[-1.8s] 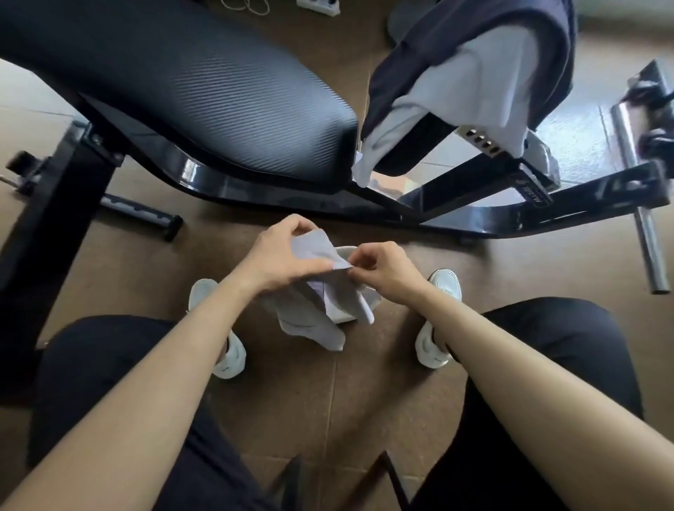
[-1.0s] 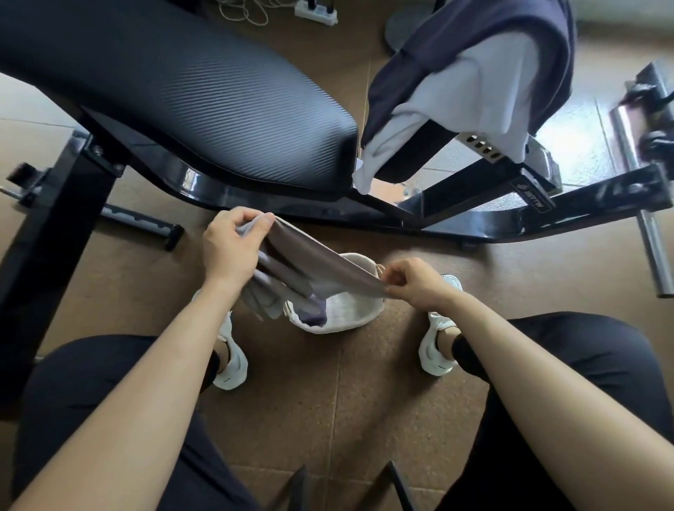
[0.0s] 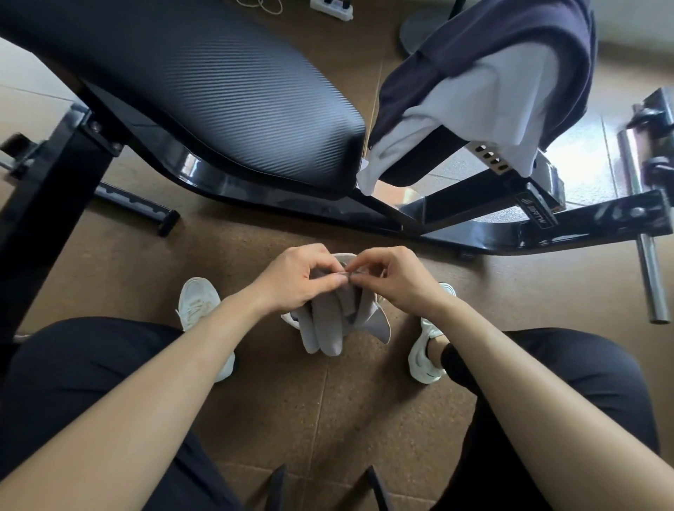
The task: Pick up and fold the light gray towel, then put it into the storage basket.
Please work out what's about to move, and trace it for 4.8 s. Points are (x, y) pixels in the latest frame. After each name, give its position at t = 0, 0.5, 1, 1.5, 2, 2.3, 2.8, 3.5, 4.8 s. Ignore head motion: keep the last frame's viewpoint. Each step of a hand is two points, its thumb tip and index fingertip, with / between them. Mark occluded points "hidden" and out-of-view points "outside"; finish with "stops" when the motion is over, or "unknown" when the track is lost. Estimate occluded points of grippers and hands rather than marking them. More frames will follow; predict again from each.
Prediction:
light gray towel: (337, 311) (335, 284) (339, 279) (362, 257) (331, 304) (352, 280) (364, 254) (329, 272) (340, 289)
left hand: (344, 279)/(346, 279) (315, 259)/(319, 254) (321, 269)/(329, 247) (313, 254)/(326, 251) (329, 266)/(337, 261) (314, 274)/(318, 269) (309, 248)/(310, 249) (322, 245)/(323, 236) (330, 250)/(338, 246)
right hand: (352, 277)/(346, 272) (370, 253)/(373, 254) (387, 235)/(388, 238) (408, 227)/(408, 222) (351, 266)/(355, 264) (372, 244)/(376, 247) (419, 215)/(420, 219) (362, 254)/(358, 247) (344, 268)/(349, 252)

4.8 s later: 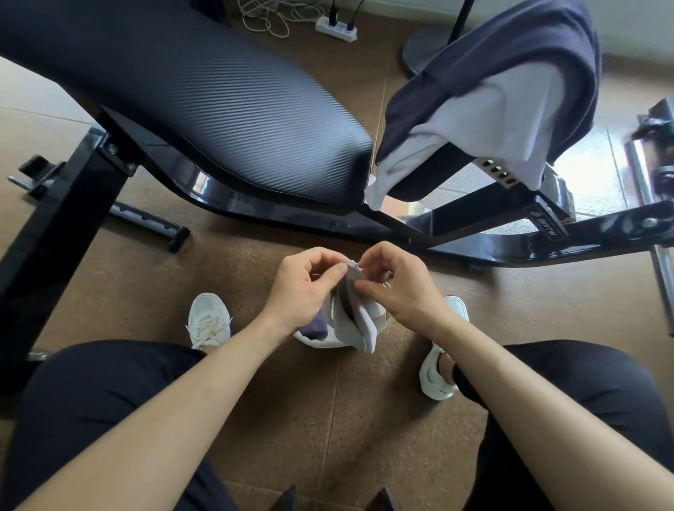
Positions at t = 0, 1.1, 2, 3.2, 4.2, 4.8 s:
light gray towel: (352, 306) (314, 286) (317, 292) (326, 297) (353, 287) (339, 309)
left hand: (342, 267)/(349, 262) (295, 250)/(302, 245) (275, 257)/(284, 253) (249, 245)/(261, 243) (245, 248)/(250, 242) (247, 261)/(245, 264)
right hand: (356, 284)/(361, 269) (341, 304)/(341, 275) (360, 322)/(360, 307) (396, 309)/(397, 302) (463, 246)/(464, 242) (436, 269)/(443, 277)

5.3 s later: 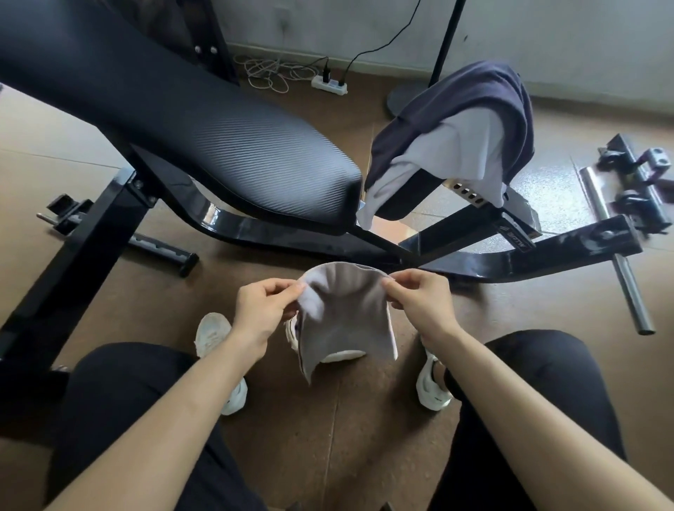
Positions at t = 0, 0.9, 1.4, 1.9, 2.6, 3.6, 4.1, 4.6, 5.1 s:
light gray towel: (343, 312) (334, 321) (325, 323) (331, 308) (349, 332) (305, 303) (331, 302) (345, 310) (336, 314)
left hand: (300, 285)/(302, 285) (330, 303)/(331, 293) (308, 300)/(312, 289) (291, 301)/(300, 289) (354, 299)/(354, 292) (238, 249)/(244, 256) (272, 272)/(273, 266) (333, 306)/(337, 289) (334, 301)/(322, 286)
right hand: (383, 279)/(383, 283) (356, 303)/(345, 293) (359, 312)/(360, 310) (366, 294)/(363, 279) (364, 318)/(353, 304) (384, 323)/(381, 317) (396, 281)/(392, 283) (355, 295)/(352, 283) (347, 311)/(331, 286)

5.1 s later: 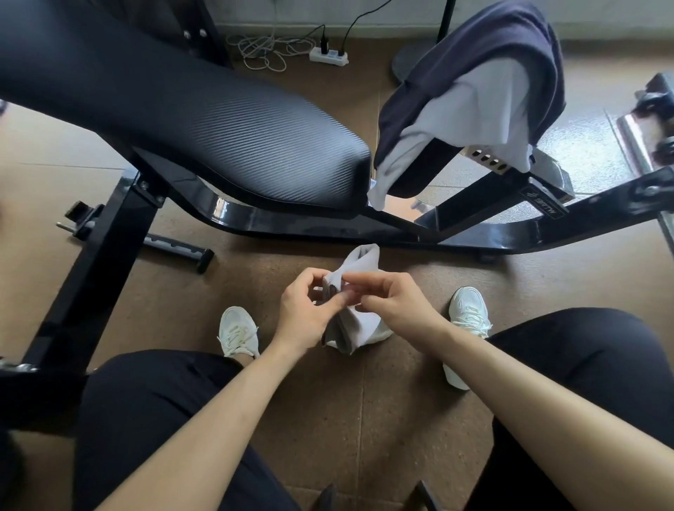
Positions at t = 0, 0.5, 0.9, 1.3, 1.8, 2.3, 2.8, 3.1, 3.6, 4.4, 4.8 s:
light gray towel: (353, 306) (348, 293) (336, 289) (336, 294) (350, 283) (345, 291) (349, 284) (343, 279) (359, 304) (363, 300) (358, 304)
left hand: (350, 292)/(336, 277) (315, 270)/(322, 259) (290, 260)/(300, 261) (294, 257)/(303, 262) (344, 298)/(320, 237) (342, 314)/(328, 254) (362, 305)/(342, 255) (347, 289)/(330, 252) (355, 315)/(338, 276) (345, 319)/(346, 301) (348, 328)/(341, 294)
right hand: (365, 301)/(345, 276) (371, 296)/(369, 258) (361, 296)/(365, 232) (357, 327)/(350, 252) (366, 315)/(370, 243) (361, 319)/(353, 256) (361, 306)/(363, 252) (356, 297)/(347, 274) (361, 331)/(353, 273) (367, 315)/(362, 284) (360, 326)/(357, 291)

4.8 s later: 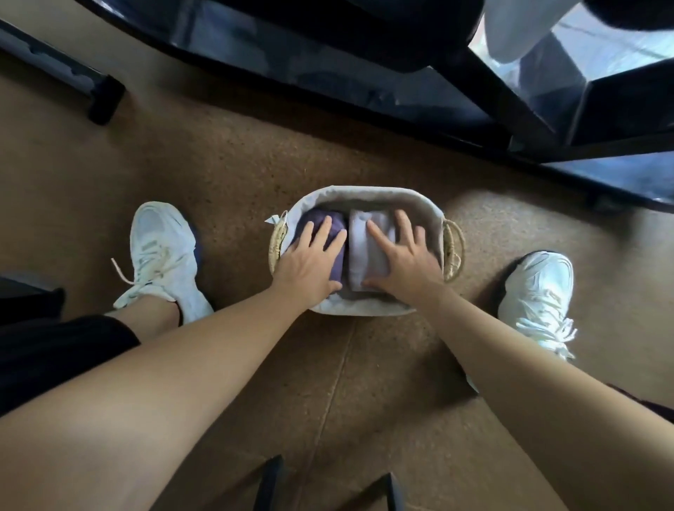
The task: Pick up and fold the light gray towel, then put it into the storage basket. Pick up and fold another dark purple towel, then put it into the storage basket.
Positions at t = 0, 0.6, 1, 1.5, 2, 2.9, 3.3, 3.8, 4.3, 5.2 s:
left hand: (342, 282)/(342, 223) (344, 282)/(355, 233) (342, 274)/(354, 242) (483, 153)/(507, 116) unknown
right hand: (362, 284)/(372, 222) (354, 278)/(366, 215) (417, 289)/(410, 283) unknown

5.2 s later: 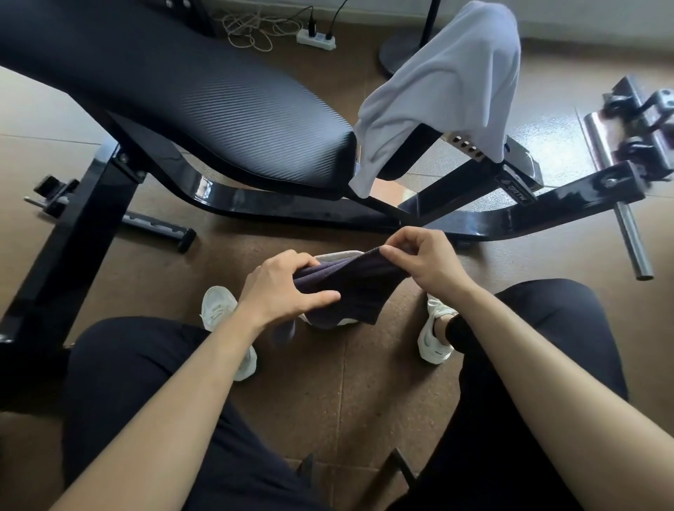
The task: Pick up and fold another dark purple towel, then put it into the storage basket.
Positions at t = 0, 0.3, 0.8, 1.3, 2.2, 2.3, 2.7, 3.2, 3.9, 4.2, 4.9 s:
dark purple towel: (348, 287) (354, 266) (380, 258) (347, 317) (388, 255) (389, 249) (339, 302) (357, 286) (338, 298) (355, 293) (354, 307)
left hand: (333, 288)/(321, 271) (306, 268)/(309, 255) (301, 266)/(305, 260) (346, 280)/(349, 274) (308, 269)/(316, 256) (309, 265)/(318, 255) (344, 274)/(348, 267) (330, 265)/(335, 258) (332, 259)/(337, 252) (342, 268)/(346, 254) (350, 272)/(353, 257)
right hand: (382, 248)/(384, 250) (407, 223)/(407, 227) (460, 201)/(460, 207) (345, 291)/(343, 280) (445, 218)/(440, 223) (447, 221)/(444, 224) (351, 287)/(343, 266) (368, 264)/(370, 265) (370, 277)/(358, 258) (358, 270)/(361, 268) (352, 263)/(366, 272)

